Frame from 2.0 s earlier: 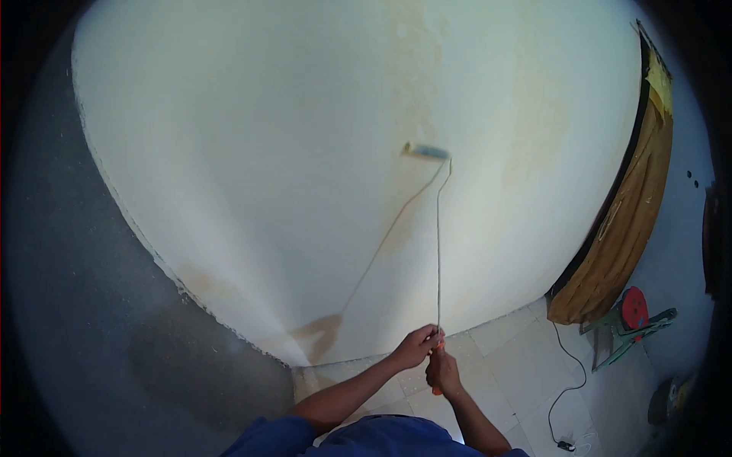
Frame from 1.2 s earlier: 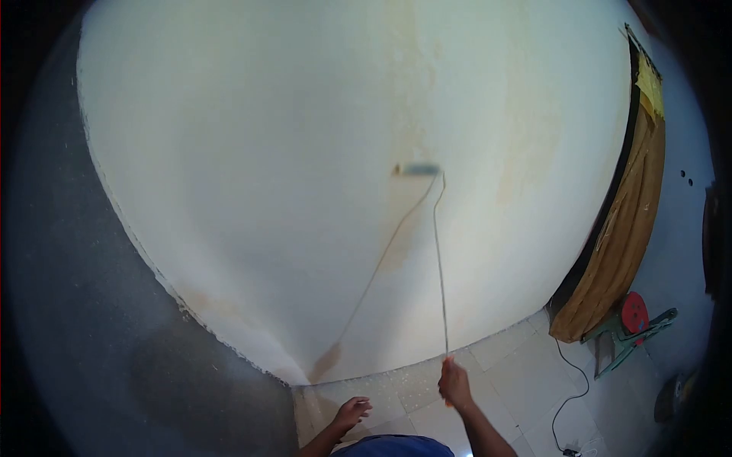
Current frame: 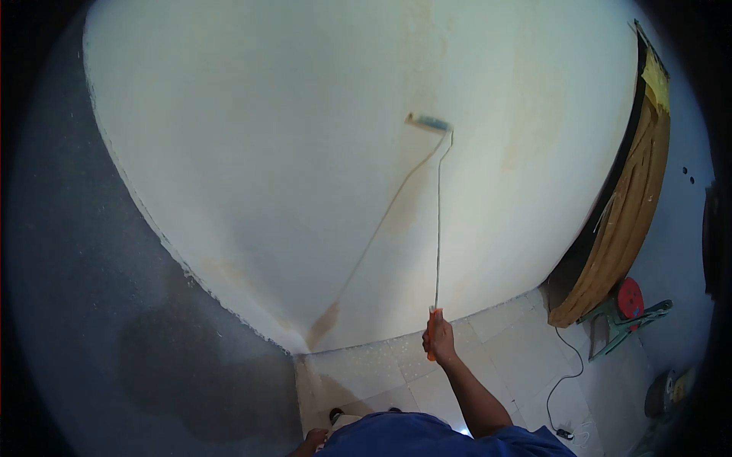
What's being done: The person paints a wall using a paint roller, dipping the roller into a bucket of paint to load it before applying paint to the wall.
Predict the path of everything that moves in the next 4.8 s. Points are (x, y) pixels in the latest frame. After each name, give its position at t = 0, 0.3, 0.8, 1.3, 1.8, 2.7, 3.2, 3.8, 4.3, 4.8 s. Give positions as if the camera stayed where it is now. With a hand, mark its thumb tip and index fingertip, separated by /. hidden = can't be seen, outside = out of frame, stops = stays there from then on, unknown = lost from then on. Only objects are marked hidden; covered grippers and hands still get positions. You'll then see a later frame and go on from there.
long paint roller with orange handle: (439, 232) (429, 271) (443, 252) (439, 261) (451, 208) (452, 214) (441, 226) (467, 215) (452, 243) (466, 200)
left hand: (324, 436)/(325, 440) (327, 427)/(328, 429) (328, 429)/(329, 431) (328, 422)/(327, 424) (326, 432)/(326, 433) (329, 430)/(329, 432) (330, 427)/(331, 427) (330, 426)/(330, 428) (333, 429)/(333, 430) (328, 426)/(329, 423)
right hand: (439, 313)/(428, 333) (429, 346)/(419, 365) (445, 331)/(438, 348) (440, 336)/(435, 352) (450, 289)/(439, 311) (456, 296)/(449, 318) (449, 306)/(440, 328) (469, 295)/(461, 316) (454, 318)/(449, 338) (466, 285)/(457, 307)

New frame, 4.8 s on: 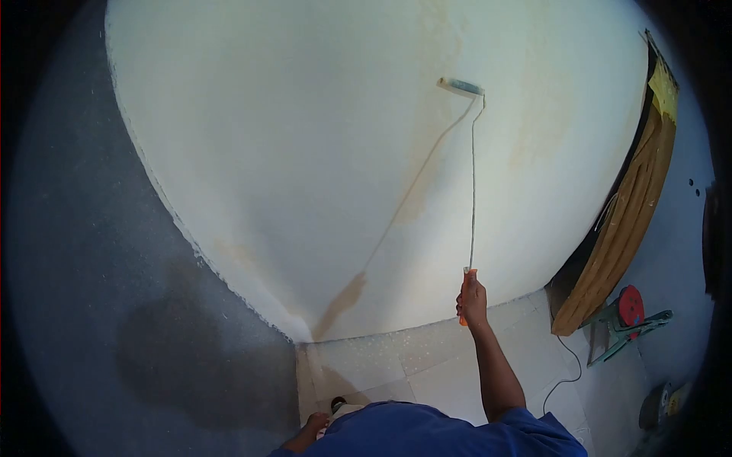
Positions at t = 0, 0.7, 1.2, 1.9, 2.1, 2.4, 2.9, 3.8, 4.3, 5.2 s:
long paint roller with orange handle: (475, 192) (484, 153) (458, 202) (463, 197) (480, 120) (481, 51) (464, 90) (446, 6) outside (441, 12)
left hand: (328, 413)/(328, 411) (326, 416)/(326, 417) (323, 409)/(322, 412) (304, 382)/(306, 387) (294, 384)/(297, 385) (295, 387)/(298, 384) (292, 341)/(291, 346) (223, 153)/(217, 134) stops
right hand: (473, 273)/(463, 295) (488, 235)/(475, 261) (456, 283)/(446, 305) (460, 284)/(447, 305) (483, 213)/(469, 241) (499, 133)/(489, 171) (471, 178)/(461, 214) (460, 68)/(463, 109) outside (448, 75)/(461, 68)

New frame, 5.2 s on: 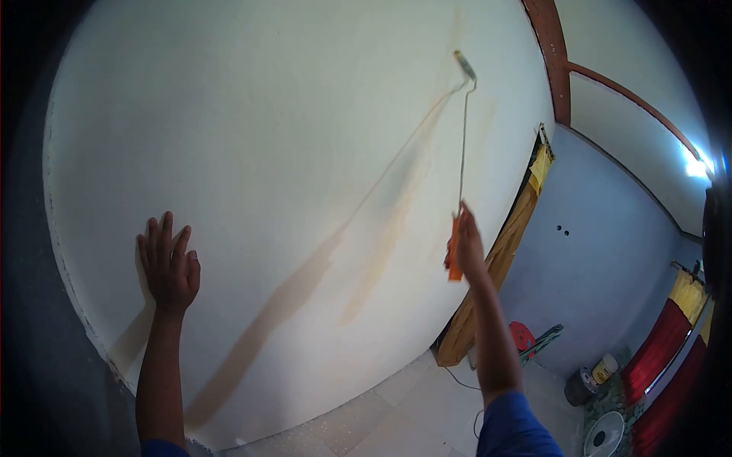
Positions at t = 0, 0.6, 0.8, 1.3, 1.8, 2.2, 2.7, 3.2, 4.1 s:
long paint roller with orange handle: (463, 160) (437, 199) (459, 142) (434, 182) (437, 191) (476, 105) (444, 214) (383, 356) (458, 216)
right hand: (462, 218)/(458, 206) (434, 274)/(433, 260) (458, 197)/(454, 186) (429, 252)/(428, 239) (432, 263)/(432, 249) (478, 151)/(474, 143) (443, 284)/(443, 272) (396, 420)/(396, 411) (450, 286)/(456, 272)

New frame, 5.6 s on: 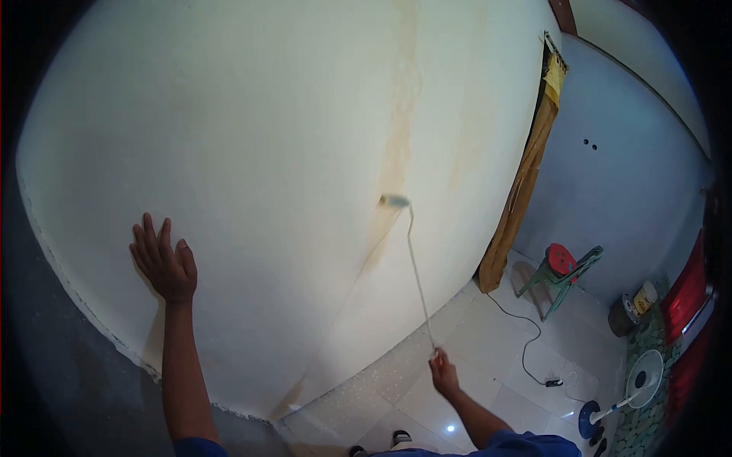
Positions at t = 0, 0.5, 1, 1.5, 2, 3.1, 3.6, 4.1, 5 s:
long paint roller with orange handle: (417, 283) (461, 142) (391, 317) (479, 371) (579, 348) outside hidden hidden hidden
left hand: (175, 242)/(162, 218) (175, 242)/(162, 219) (245, 330)/(222, 318) (394, 310)/(390, 307) (455, 352)/(452, 352) (579, 393)/(575, 393) (578, 447)/(574, 445) outside outside
right hand: (429, 361)/(436, 349) (453, 222)/(462, 208) (421, 391)/(426, 376) (486, 405)/(484, 405) (557, 392)/(559, 393) outside unknown

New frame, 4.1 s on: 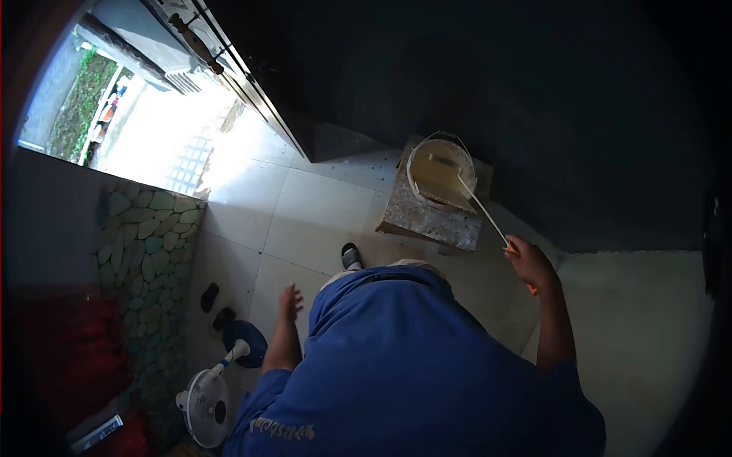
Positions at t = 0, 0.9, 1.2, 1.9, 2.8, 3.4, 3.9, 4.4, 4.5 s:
long paint roller with orange handle: (484, 211) (455, 190) (455, 192) (452, 196) (460, 209) (454, 201) (457, 210) (450, 198) (452, 203)
left hand: (292, 284)/(293, 287) (290, 272)/(292, 277) (281, 259)/(283, 263) (283, 263)/(285, 268) (285, 261)/(287, 265) (282, 267)/(284, 271) (286, 260)/(286, 264) (281, 265)/(282, 269) (282, 266)/(283, 271)
right hand: (506, 252)/(507, 237) (478, 211)/(480, 207) (477, 215)/(479, 208) (472, 217)/(473, 208) (482, 239)/(486, 231) (472, 226)/(475, 217) (478, 243)/(482, 233) (469, 223)/(472, 215) (474, 234)/(477, 224)

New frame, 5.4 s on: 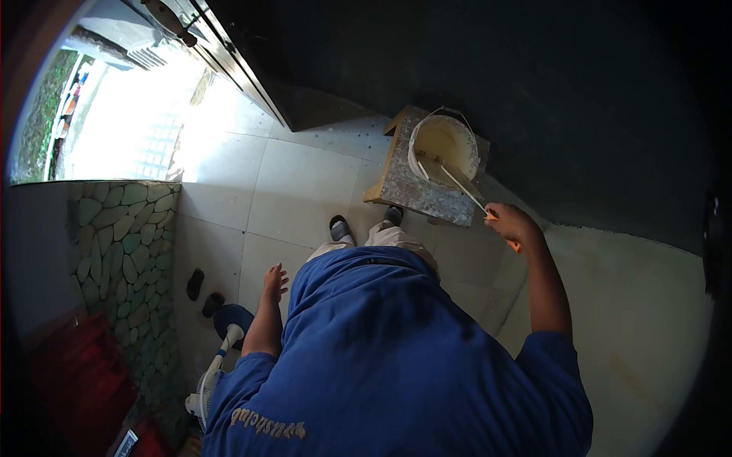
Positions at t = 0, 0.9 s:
long paint roller with orange handle: (467, 193) (477, 208)
right hand: (485, 223)/(487, 212) (499, 242)/(501, 232)

